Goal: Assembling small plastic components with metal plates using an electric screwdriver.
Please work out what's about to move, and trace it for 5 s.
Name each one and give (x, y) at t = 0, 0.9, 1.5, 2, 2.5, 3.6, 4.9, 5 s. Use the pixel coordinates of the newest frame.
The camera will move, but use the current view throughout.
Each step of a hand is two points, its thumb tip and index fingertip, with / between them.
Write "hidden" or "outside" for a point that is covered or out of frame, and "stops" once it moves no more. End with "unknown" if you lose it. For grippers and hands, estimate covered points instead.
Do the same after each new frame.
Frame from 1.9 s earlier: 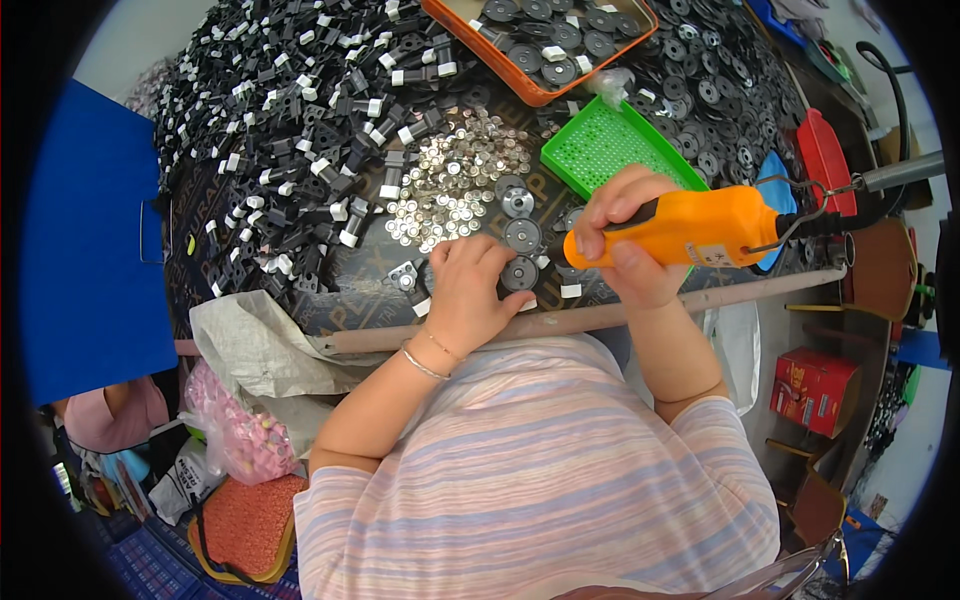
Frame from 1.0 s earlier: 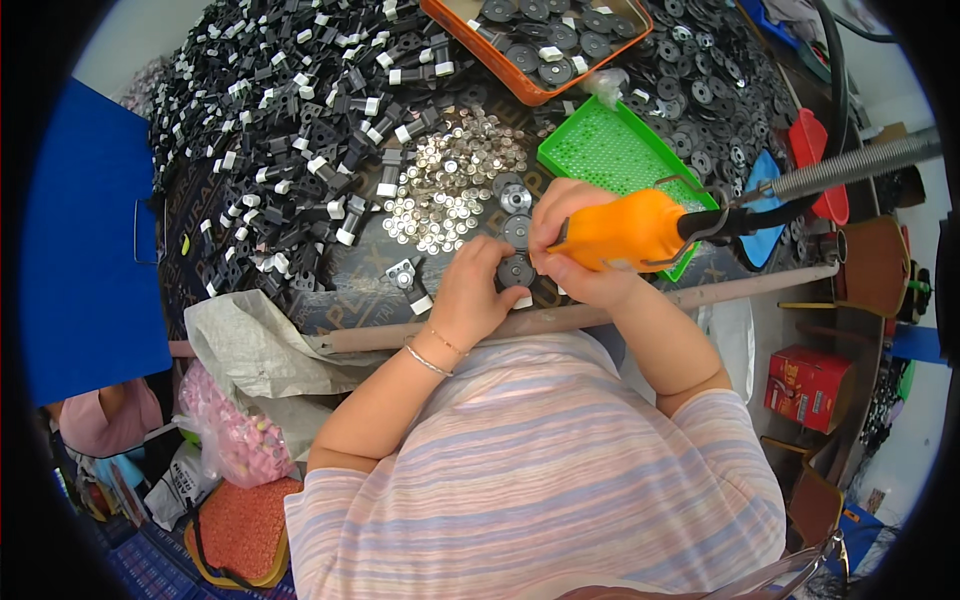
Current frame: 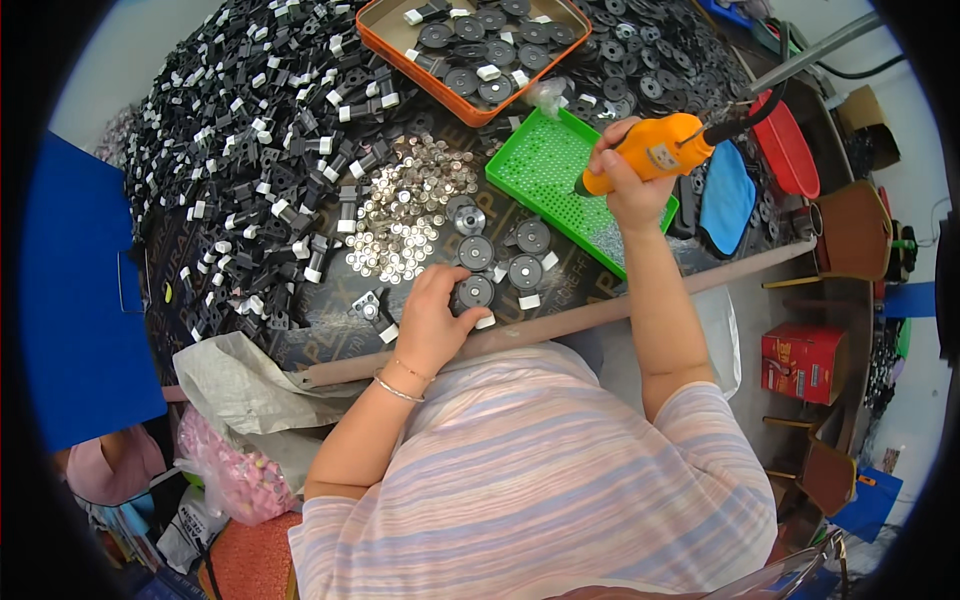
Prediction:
orange electric screwdriver: (653, 153) (553, 251) (627, 230) (674, 158) (669, 154) (564, 279) (664, 155) (667, 156)
right hand: (602, 152)/(616, 132) (462, 292)/(466, 266) (558, 278)/(554, 237) (629, 158)/(640, 138) (625, 152)/(635, 135) (484, 331)/(482, 299) (617, 156)/(629, 141) (622, 157)/(635, 138)

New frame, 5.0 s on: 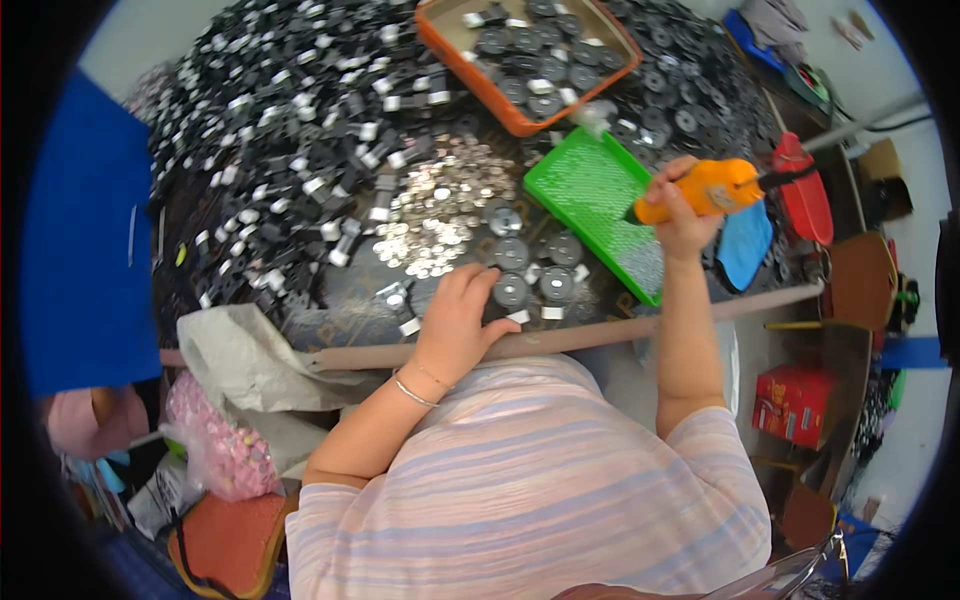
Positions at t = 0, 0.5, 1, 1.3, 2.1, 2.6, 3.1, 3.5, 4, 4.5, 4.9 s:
orange electric screwdriver: (702, 190) (689, 209) (679, 227) (690, 237) (707, 252) (690, 248) (646, 247) (624, 244) (589, 243) (585, 242) (588, 250)
black bracket with metal plate: (401, 306) (425, 308) (475, 298) (475, 298) (475, 298) (475, 298) (475, 298) (484, 309) stops
black plastic disc: hidden hidden hidden hidden hidden hidden (426, 298) (481, 289) (476, 292) stops
left hand: (512, 326)/(496, 275) (440, 336)/(415, 280) (423, 256)/(405, 218) (410, 185)/(408, 168) (447, 141)/(462, 130) (424, 282)/(421, 281) (431, 319)/(424, 283) (481, 308)/(483, 267) (479, 312)/(475, 274) (483, 311)/(471, 270) (476, 291)/(472, 282)
right hand: (661, 185)/(675, 169) (662, 216)/(664, 182) (642, 242)/(648, 204) (645, 247)/(653, 213) (652, 249)/(670, 228) (647, 255)/(653, 224) (597, 265)/(604, 225) (568, 267)/(575, 226) (519, 271)/(527, 230) (513, 269)/(521, 230) (512, 281)/(523, 244)

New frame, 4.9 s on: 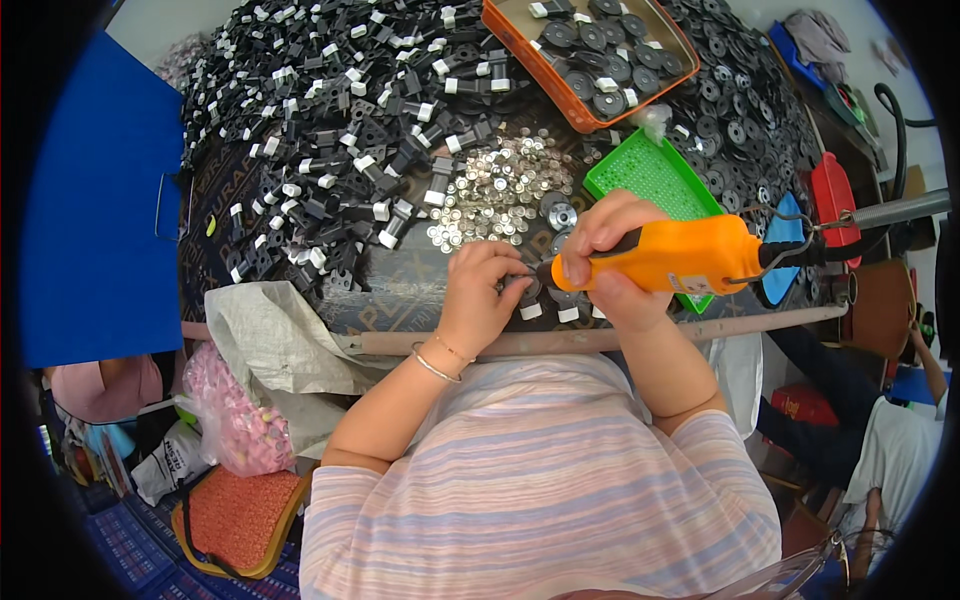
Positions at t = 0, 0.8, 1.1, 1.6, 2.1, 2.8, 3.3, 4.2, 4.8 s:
orange electric screwdriver: (662, 256) (680, 272) (680, 276) (638, 251) (617, 253) (732, 175) (730, 170) (709, 239) (609, 259)
left hand: (526, 284)/(522, 274) (527, 281)/(524, 273) (526, 283)/(525, 275) (533, 305)/(519, 262) (532, 302)/(521, 263) (527, 308)/(512, 265) (528, 307)/(512, 266) stops
right hand: (584, 280)/(599, 244) (611, 293)/(615, 246) (618, 298)/(619, 251) (556, 269)/(568, 236) (532, 270)/(542, 247) (697, 159)/(711, 147) (691, 154)/(704, 142) (658, 256)/(655, 217) (521, 292)/(526, 263)

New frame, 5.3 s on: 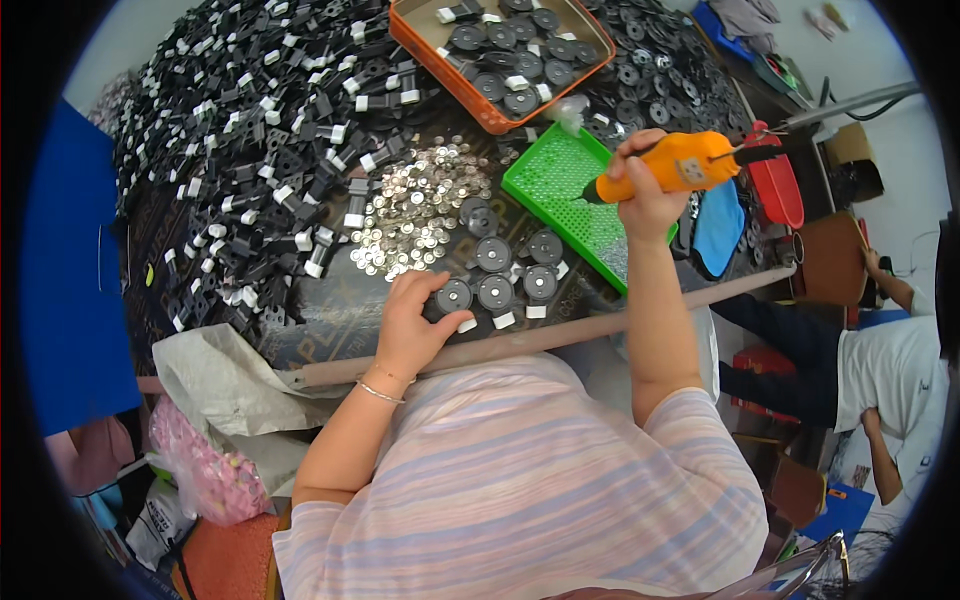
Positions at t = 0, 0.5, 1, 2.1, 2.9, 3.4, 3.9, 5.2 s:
orange electric screwdriver: (672, 165) (655, 158) (634, 233) (719, 230) (750, 265) (754, 268) (741, 276) (704, 231)
black disc and bracket assembly: (495, 292) (495, 292) (495, 292) (495, 292) (513, 118) hidden hidden hidden
black disc and bracket assembly: (494, 255) (494, 255) (494, 255) (494, 255) (503, 91) hidden hidden hidden
black disc and bracket assembly: (540, 283) (540, 283) (540, 283) (540, 283) (540, 283) (540, 281) (538, 213) hidden
black disc and bracket assembly: (546, 247) (546, 247) (546, 247) (546, 247) (546, 247) (545, 249) (528, 196) hidden
left hand: (466, 318)/(445, 279) (466, 318)/(443, 279) (469, 315)/(448, 278) (484, 327)/(458, 269) (513, 157)/(515, 97) (556, 306)/(551, 247) (525, 237)/(542, 210) (367, 120)/(347, 83)
right hand: (623, 160)/(639, 142) (610, 153)/(621, 138) (585, 256)/(584, 217) (720, 255)/(703, 213) (711, 290)/(703, 253) (709, 292)/(701, 260) (692, 299)/(686, 266) (664, 325)/(751, 305)

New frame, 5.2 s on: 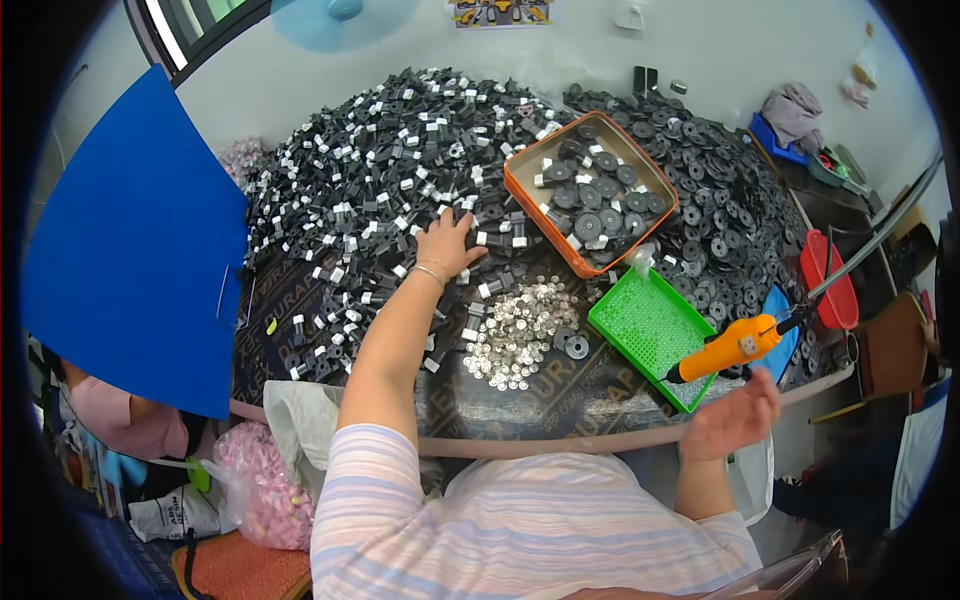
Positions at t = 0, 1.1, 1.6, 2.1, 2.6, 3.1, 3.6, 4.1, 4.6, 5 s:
black bracket with white tip: hidden hidden hidden hidden (512, 339) (561, 404) (546, 414) (564, 404) (550, 412) (550, 412)
black bracket with white tip: hidden hidden hidden hidden hidden hidden hidden hidden (430, 304) (465, 376)
left hand: (482, 252)/(466, 216) (462, 248)/(447, 216) (448, 245)/(445, 213) (441, 224)/(440, 202) (500, 354)/(521, 348) (534, 412)/(539, 377) (527, 433)/(535, 403) (514, 389)/(509, 366) (429, 325)/(438, 312) (448, 374)/(458, 356)
right hand: (695, 424)/(764, 402) (573, 422)/(574, 414) (572, 423)/(574, 414) (572, 418)/(575, 412) (567, 428)/(588, 373) (588, 407)/(594, 402) (561, 435)/(561, 412) (562, 418)/(565, 389) (562, 409)/(574, 385) (506, 352)/(508, 323)

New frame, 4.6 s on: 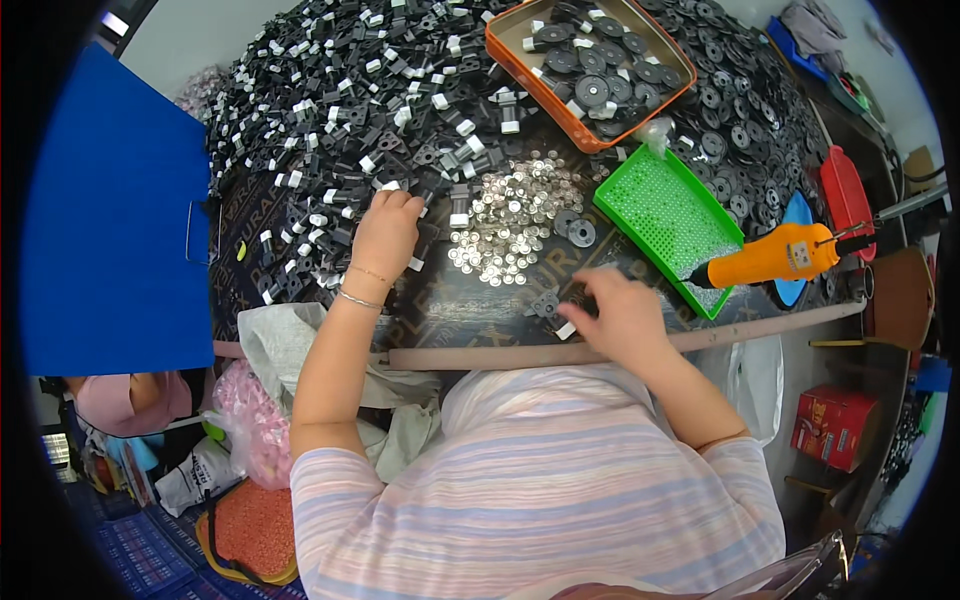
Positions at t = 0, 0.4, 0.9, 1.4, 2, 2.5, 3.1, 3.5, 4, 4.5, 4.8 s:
black bracket with white tip: (603, 278) (603, 278) (603, 278) (603, 278) (610, 268) (594, 249) (569, 273) (550, 265) hidden hidden hidden
black bracket with white tip: (408, 195) (452, 276) (503, 320) (513, 318) (515, 322) (517, 323) (512, 315) stops
black bracket with white tip: (459, 207) (459, 207) (486, 183) (584, 310) (588, 318) stops
left hand: (408, 219)/(418, 203) (431, 276)/(442, 252) (499, 314)/(502, 292) (510, 329)/(508, 292) (533, 336)/(536, 292) (536, 334)/(540, 297) (527, 313)/(518, 288) (476, 294)/(467, 277) (456, 299)/(452, 292) stops
right hand: (567, 310)/(581, 281) (499, 244)/(500, 209) (498, 193)/(501, 179) (596, 325)/(606, 316) (607, 296)/(614, 278) (587, 257)/(592, 234) (560, 279)/(561, 268) (558, 268)/(551, 252) (521, 238)/(532, 229) (530, 237)/(536, 232) (553, 297)/(557, 289)

